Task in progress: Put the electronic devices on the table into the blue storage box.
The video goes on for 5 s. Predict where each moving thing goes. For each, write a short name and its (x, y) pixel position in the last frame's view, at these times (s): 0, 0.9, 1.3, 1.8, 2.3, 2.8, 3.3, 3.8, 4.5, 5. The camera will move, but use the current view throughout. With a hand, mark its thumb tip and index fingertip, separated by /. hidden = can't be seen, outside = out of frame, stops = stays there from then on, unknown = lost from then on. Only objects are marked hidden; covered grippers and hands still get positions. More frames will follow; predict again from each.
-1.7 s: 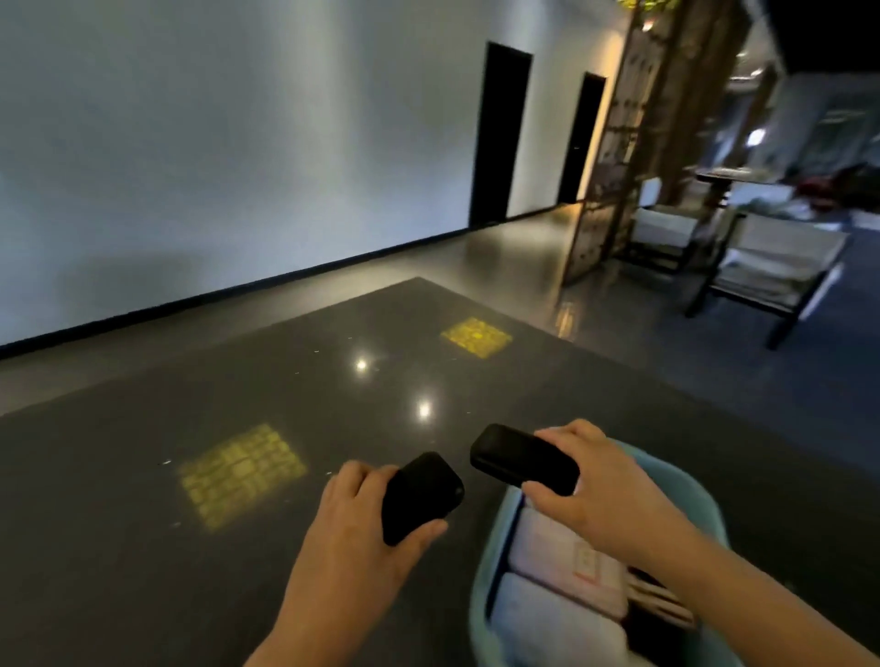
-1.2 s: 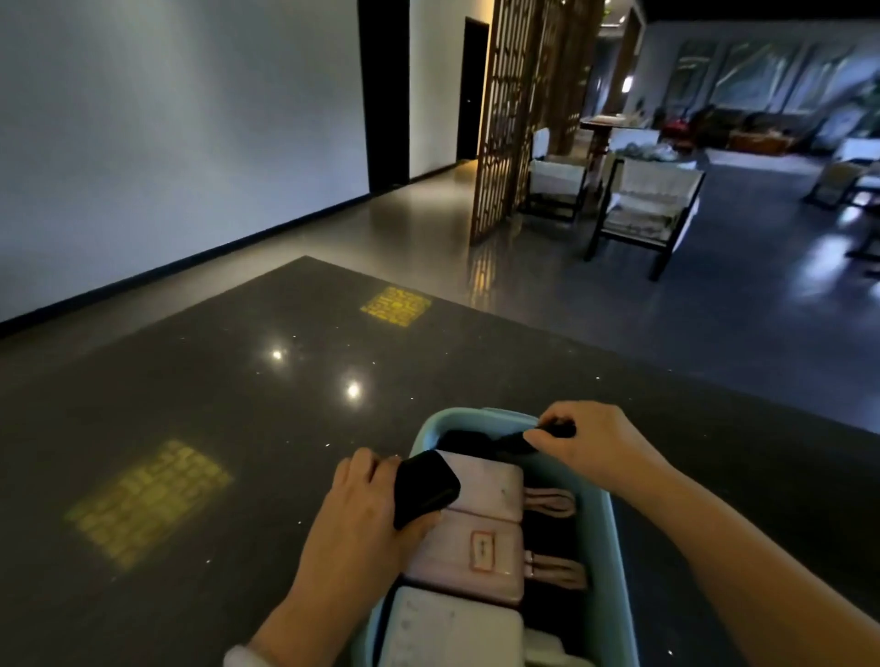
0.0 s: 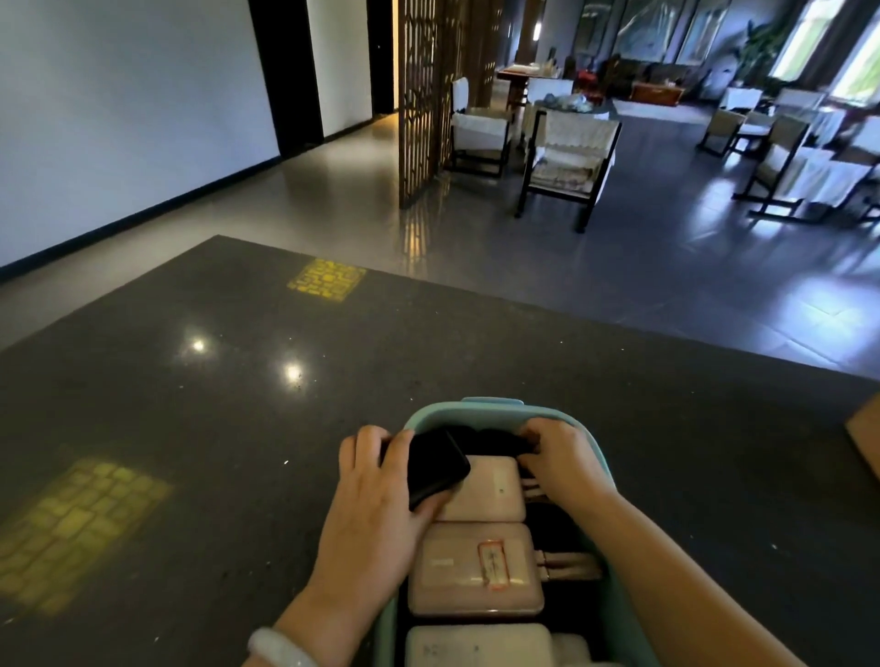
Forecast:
small black electronic device: (432, 465) (427, 464) (457, 467) (538, 440) (553, 433) hidden hidden hidden hidden hidden
left hand: (458, 493)/(423, 428) (449, 496)/(418, 432) (481, 498)/(441, 433) (450, 489)/(417, 418) (435, 490)/(411, 411) (436, 491)/(406, 411) (435, 492)/(406, 412) (433, 492)/(405, 412) (433, 495)/(414, 413) (447, 495)/(415, 412)
right hand: (521, 448)/(513, 427) (531, 437)/(525, 421) (502, 458)/(493, 459) (572, 437)/(571, 428) (563, 424)/(566, 413) (548, 453)/(551, 428) (547, 455)/(550, 429) (548, 452)/(549, 426) (557, 453)/(554, 430) (573, 479)/(569, 448)

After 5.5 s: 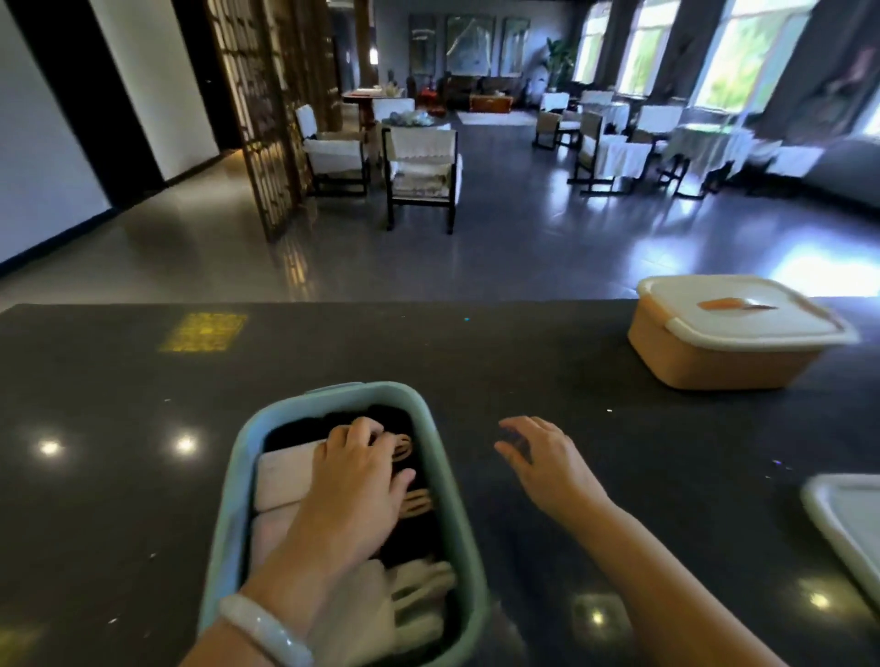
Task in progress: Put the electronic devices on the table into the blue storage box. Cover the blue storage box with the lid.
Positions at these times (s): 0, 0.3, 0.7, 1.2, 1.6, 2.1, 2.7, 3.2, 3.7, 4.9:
white lid with blue handle: (853, 529) (853, 529) (853, 529) outside outside (857, 542) (645, 443) (423, 473) (346, 503) (345, 540)
left hand: (419, 459)/(407, 430) (617, 455)/(603, 423) (877, 510)/(852, 478) outside outside/(829, 465) (819, 492)/(782, 467) (626, 437)/(607, 413) (338, 520)/(311, 498) (214, 568)/(193, 545) (266, 631)/(250, 532)
right hand: (497, 442)/(498, 420) (653, 455)/(648, 437) outside outside outside outside (762, 404)/(781, 375) (499, 411)/(513, 364) (403, 432)/(417, 397) (395, 507)/(411, 433)

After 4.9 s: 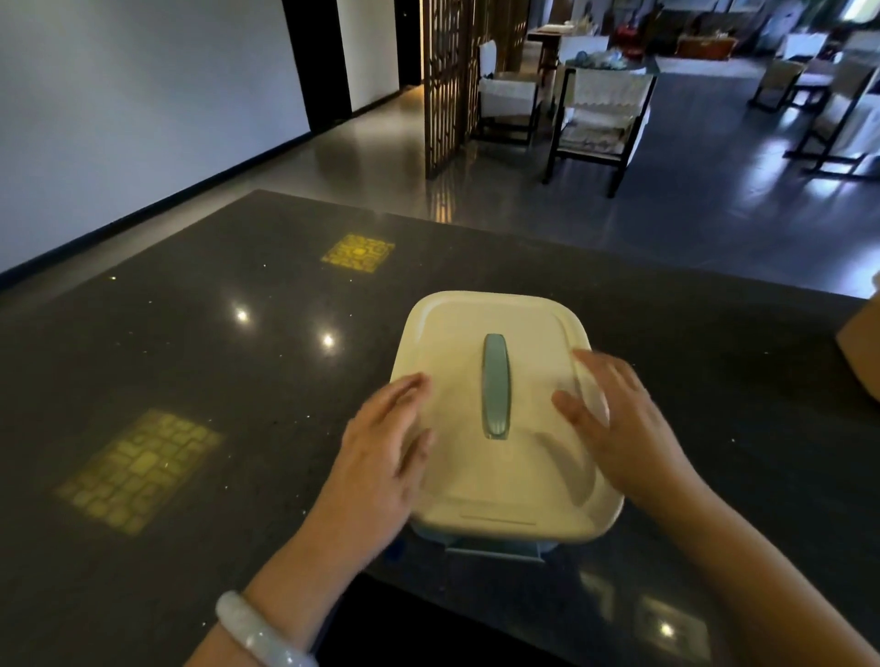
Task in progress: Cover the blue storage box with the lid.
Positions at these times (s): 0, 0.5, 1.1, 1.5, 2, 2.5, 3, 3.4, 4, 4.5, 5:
blue storage box: (495, 545) (495, 545) (495, 545) (495, 545) (489, 537) (541, 573) (478, 522) (521, 530) (537, 546) stops
white lid with blue handle: (498, 406) (497, 406) (497, 406) (497, 406) (496, 406) (543, 429) (552, 420) (570, 431) (603, 434) stops
left hand: (443, 434)/(437, 366) (481, 587)/(485, 435) (484, 518)/(481, 444) (466, 477)/(471, 427) (410, 365)/(411, 331) (471, 430)/(441, 383) (410, 343)/(416, 343) (427, 429)/(430, 427) (495, 437)/(443, 385) (484, 432)/(439, 373) (483, 432)/(448, 368)
right hand: (550, 392)/(574, 339) (515, 603)/(509, 448) (517, 538)/(513, 464) (527, 530)/(513, 449) (494, 420)/(512, 355) (500, 382)/(507, 336) (481, 391)/(489, 340) (528, 424)/(494, 390) (498, 391)/(498, 345) stops

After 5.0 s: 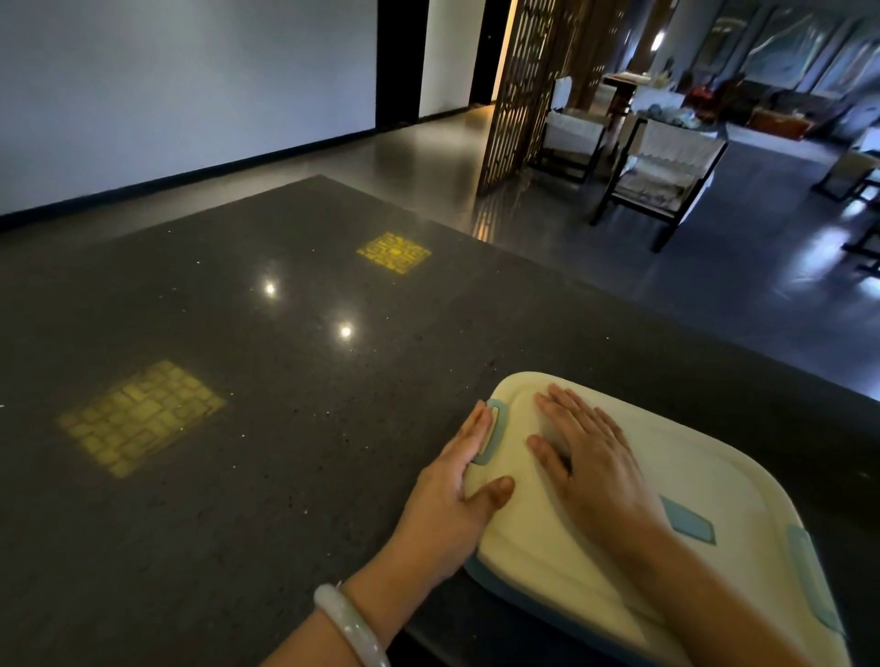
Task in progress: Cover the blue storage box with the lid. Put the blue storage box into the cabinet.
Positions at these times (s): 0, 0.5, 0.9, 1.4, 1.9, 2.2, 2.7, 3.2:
blue storage box: (557, 619) (589, 634) (584, 629) outside outside hidden hidden hidden
white lid with blue handle: (642, 509) (647, 516) (620, 509) (669, 588) outside hidden hidden hidden
left hand: (514, 477)/(489, 400) (520, 479)/(493, 401) (508, 404)/(489, 429) (565, 447)/(543, 497) outside unknown
right hand: (533, 437)/(542, 383) (577, 436)/(572, 403) (771, 534)/(794, 547) (873, 652)/outside unknown

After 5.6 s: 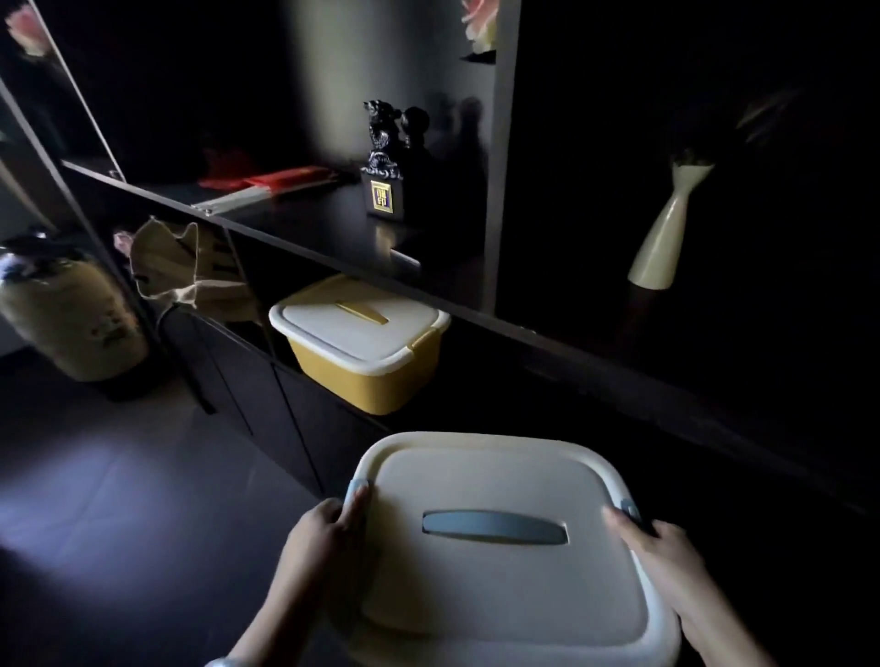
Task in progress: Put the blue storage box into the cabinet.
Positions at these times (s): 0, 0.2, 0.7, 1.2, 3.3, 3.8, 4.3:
blue storage box: (495, 605) (494, 553) (494, 512) (500, 506) (491, 480) stops
white lid with blue handle: (495, 540) (499, 486) (509, 452) (516, 443) (504, 405) stops
left hand: (366, 479)/(352, 531) (395, 410)/(388, 452) (437, 373)/(425, 407) (438, 375)/(437, 389) (430, 412)/(436, 414) (429, 411)/(437, 416) (428, 409)/(435, 408)
right hand: (603, 513)/(611, 540) (594, 468)/(602, 491) (600, 449)/(613, 488) (608, 444)/(628, 479) (574, 423)/(588, 441) (574, 425)/(595, 444) (571, 427)/(585, 443)

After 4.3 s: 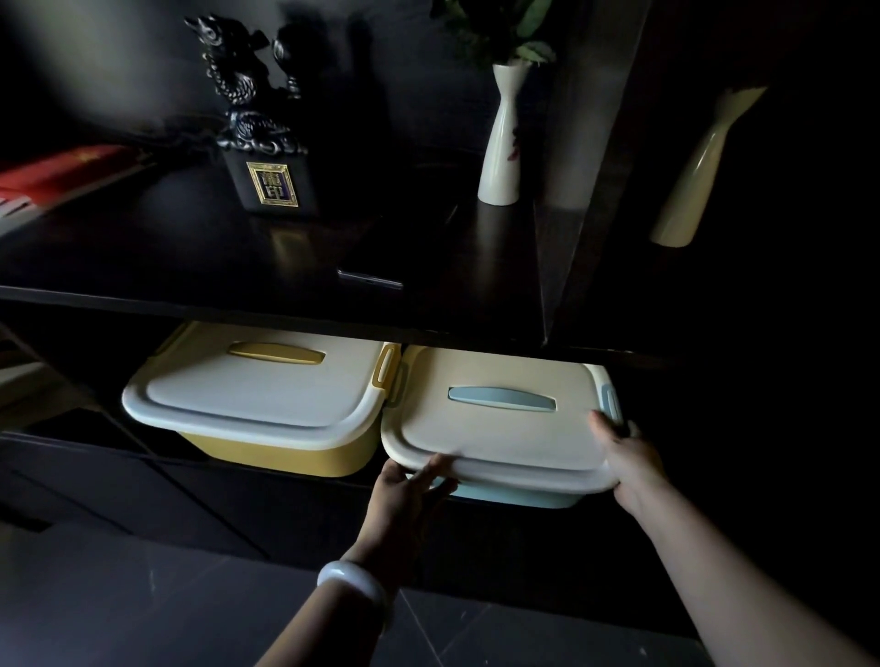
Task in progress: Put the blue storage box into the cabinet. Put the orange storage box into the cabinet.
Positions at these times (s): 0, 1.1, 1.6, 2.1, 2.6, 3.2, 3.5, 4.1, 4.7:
blue storage box: (506, 494) (504, 493) (479, 475) (479, 475) hidden hidden hidden hidden hidden
left hand: (444, 460)/(443, 450) (444, 460)/(442, 457) (543, 537)/(525, 495) outside unknown
right hand: (591, 411)/(601, 419) (593, 412)/(607, 421) (651, 492)/(655, 509) outside unknown

